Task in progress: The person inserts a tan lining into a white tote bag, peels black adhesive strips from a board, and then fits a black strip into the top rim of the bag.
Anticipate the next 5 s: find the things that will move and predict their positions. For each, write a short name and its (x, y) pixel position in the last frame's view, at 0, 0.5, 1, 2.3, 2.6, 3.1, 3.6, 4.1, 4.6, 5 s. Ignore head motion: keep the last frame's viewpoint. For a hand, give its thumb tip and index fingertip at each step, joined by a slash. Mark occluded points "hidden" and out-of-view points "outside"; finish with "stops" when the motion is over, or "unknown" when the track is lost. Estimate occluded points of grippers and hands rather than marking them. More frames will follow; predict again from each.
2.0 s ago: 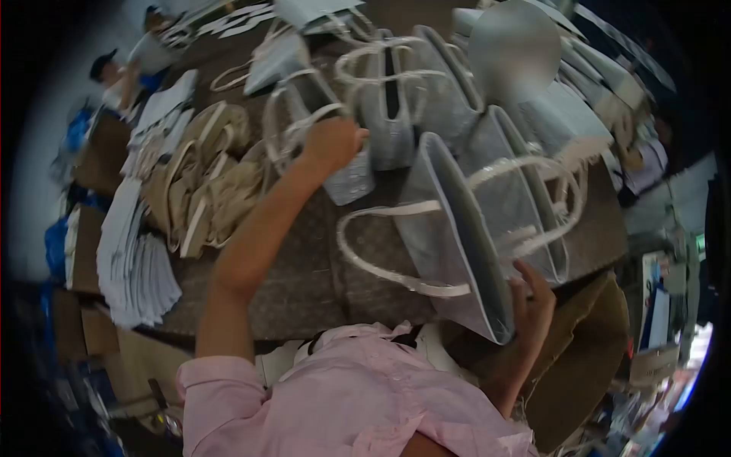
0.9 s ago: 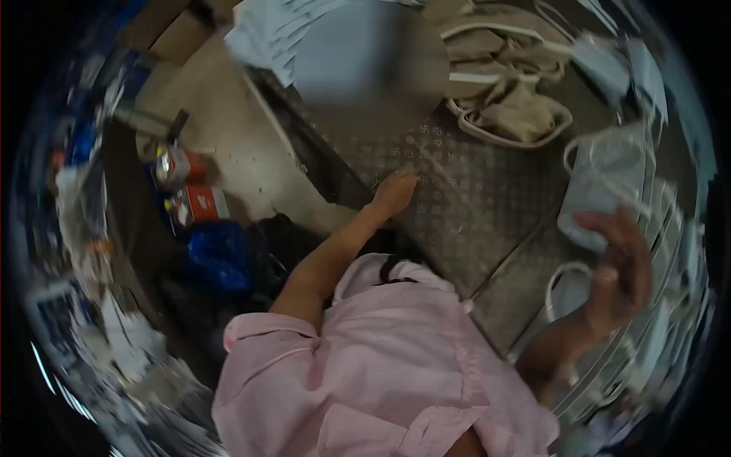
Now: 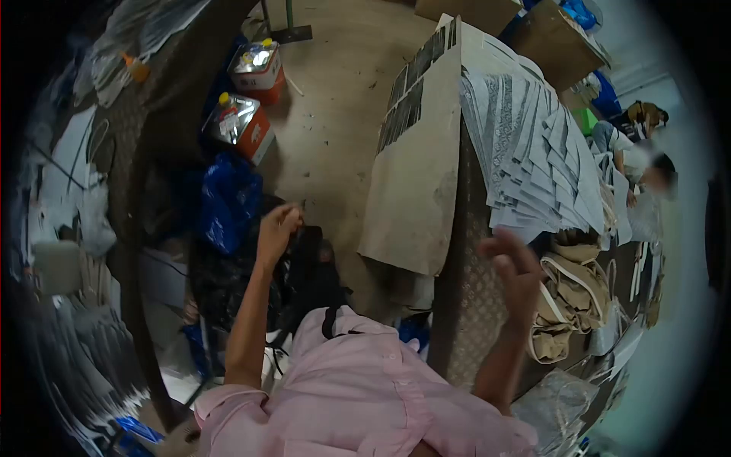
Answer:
bunch of black adhesive strips: hidden hidden hidden (418, 97) (419, 100) (420, 99) (417, 112) (418, 112) (421, 105) (421, 99)
left hand: (294, 219)/(297, 216) outside outside (416, 91)/(414, 100) (424, 89)/(420, 103) (419, 91)/(417, 103) (411, 105)/(412, 115) (412, 111)/(412, 117) (418, 104)/(416, 110) (418, 105)/(416, 111)

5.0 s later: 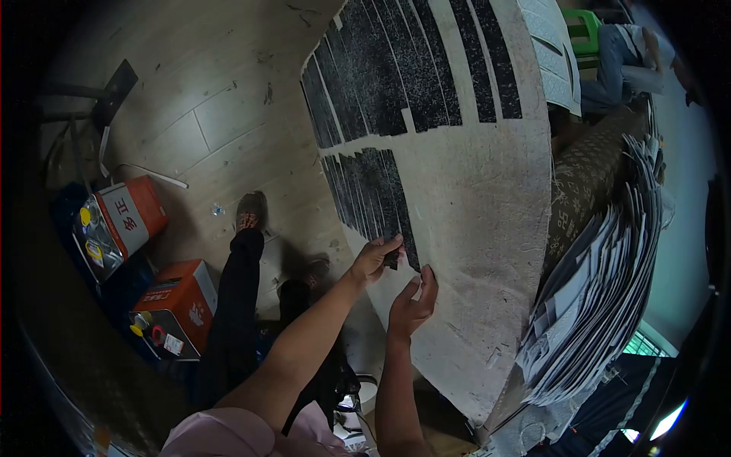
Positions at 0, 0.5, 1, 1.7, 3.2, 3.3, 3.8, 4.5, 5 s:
bunch of black adhesive strips: (396, 206) (394, 207) (361, 209) (368, 259) (407, 283) (411, 280) (418, 276) (413, 278) (412, 277)
left hand: (399, 236)/(399, 242) (398, 241)/(401, 244) (323, 241)/(320, 250) (345, 307)/(343, 302) (358, 156)/(359, 153) (360, 159)/(359, 155) (363, 157)/(362, 157) (366, 162)/(367, 147) (365, 157)/(366, 146)
right hand: (417, 281)/(427, 269) (405, 274)/(418, 261) (414, 266)/(417, 257) (340, 279)/(333, 260) (382, 297)/(384, 281) (386, 293)/(386, 281) (398, 292)/(398, 278) (395, 298)/(392, 286) (396, 297)/(391, 289)

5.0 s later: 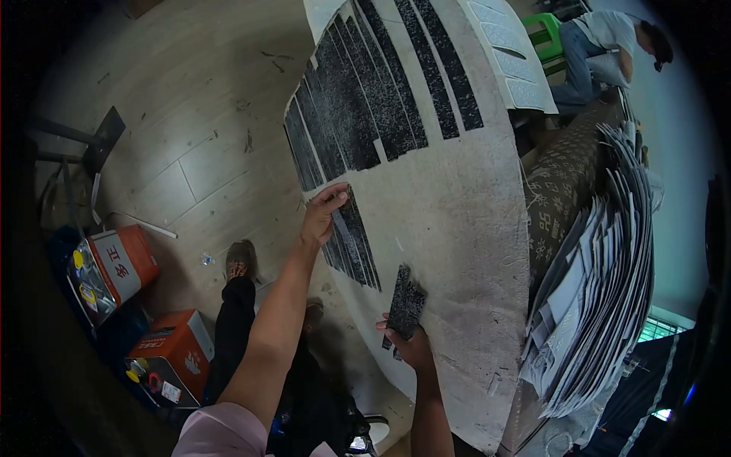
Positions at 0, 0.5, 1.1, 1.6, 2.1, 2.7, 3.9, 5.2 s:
bunch of black adhesive strips: (404, 308) (407, 311) (405, 307) (399, 303) (398, 306) (391, 357) (315, 424) (332, 358)
left hand: (344, 195)/(344, 184) (337, 192)/(343, 189) (346, 192)/(345, 188) (342, 194)/(343, 191) (313, 220)/(318, 218) (252, 345)/(261, 338) (302, 348)/(310, 323) (326, 192)/(323, 195)
right hand: (390, 330)/(384, 323) (390, 331)/(387, 320) (388, 328)/(383, 321) (388, 327)/(385, 317) (386, 339)/(382, 326) (374, 398)/(361, 355) (320, 451)/(308, 428) (326, 380)/(332, 364)

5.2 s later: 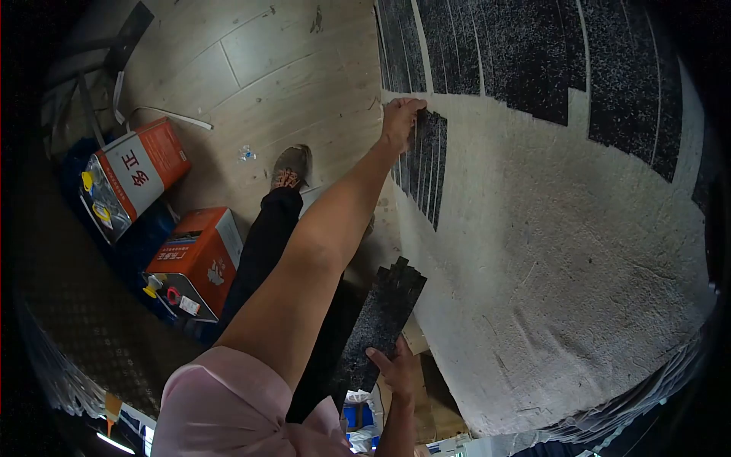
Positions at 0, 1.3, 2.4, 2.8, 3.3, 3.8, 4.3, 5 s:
bunch of black adhesive strips: (383, 322) (386, 319) (385, 321) (395, 316) (422, 280) (431, 247) (400, 307) outside
left hand: (423, 102)/(417, 105) (433, 122)/(428, 115) (436, 122)/(435, 117) (421, 120)/(422, 119) (374, 136)/(377, 146) (289, 211)/(297, 219) (225, 343)/(242, 347) unknown
right hand: (370, 349)/(380, 327) (373, 342)/(382, 326) (374, 344)/(382, 326) (383, 341)/(389, 325) (410, 315)/(415, 300) (436, 284)/(444, 263) (403, 313)/(405, 295) outside

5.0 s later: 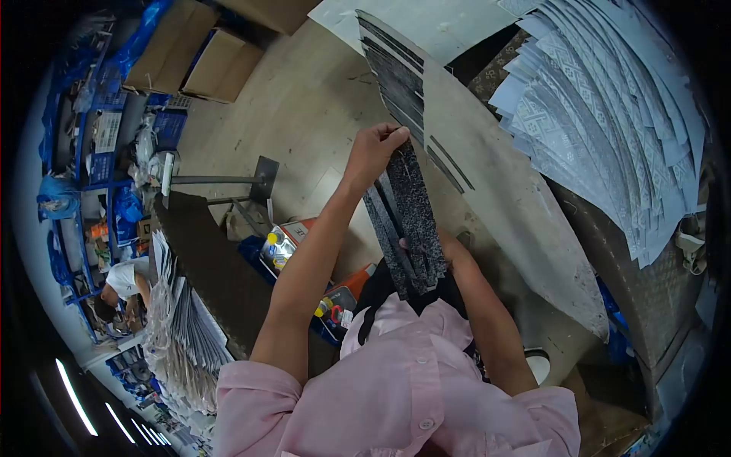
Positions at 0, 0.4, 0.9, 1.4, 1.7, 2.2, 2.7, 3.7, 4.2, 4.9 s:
bunch of black adhesive strips: (409, 223) (428, 238) (427, 217) (473, 246) (476, 243) (470, 233) (467, 230) (471, 232) (471, 237) (467, 242)
left hand: (403, 132)/(403, 136) (411, 145)/(407, 130) (399, 140)/(406, 145) (458, 178)/(460, 177) (451, 174)/(453, 174) (430, 143)/(432, 141) (433, 145)/(435, 145) (430, 139)/(432, 143) stops
right hand: (407, 244)/(402, 225) (436, 242)/(418, 227) (438, 233)/(426, 221) (469, 254)/(469, 252) (474, 252)/(474, 249) (467, 242)/(467, 240) (463, 236)/(466, 237) (467, 239)/(466, 240) (466, 243)/(466, 243) (463, 247)/(464, 247)

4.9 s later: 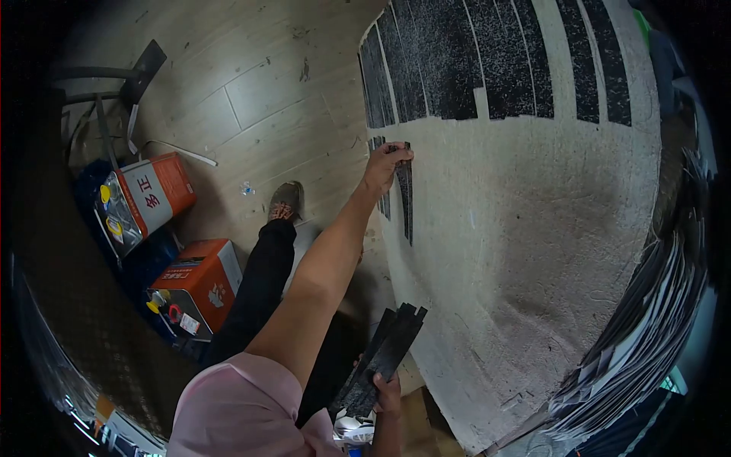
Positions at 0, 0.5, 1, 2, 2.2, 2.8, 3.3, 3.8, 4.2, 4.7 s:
bunch of black adhesive strips: (383, 358) (386, 344) (415, 316) outside outside outside (528, 432) stops
black adhesive strip: (408, 194) (406, 197) (306, 263) hidden hidden hidden (537, 432) (543, 445) outside outside
black adhesive strip: hidden hidden (288, 285) hidden hidden hidden hidden (528, 453) outside outside
left hand: (409, 152)/(405, 147) (397, 158)/(396, 155) (257, 226)/(261, 226) outside outside outside (554, 420)/(554, 414) (553, 442)/(547, 442) outside (553, 427)/(554, 420)
right hand: (377, 375)/(372, 355) (375, 373)/(374, 353) (414, 352)/(417, 307) outside outside outside (516, 447)/(523, 444) (530, 443)/(536, 438) outside/(525, 453) outside/(512, 453)

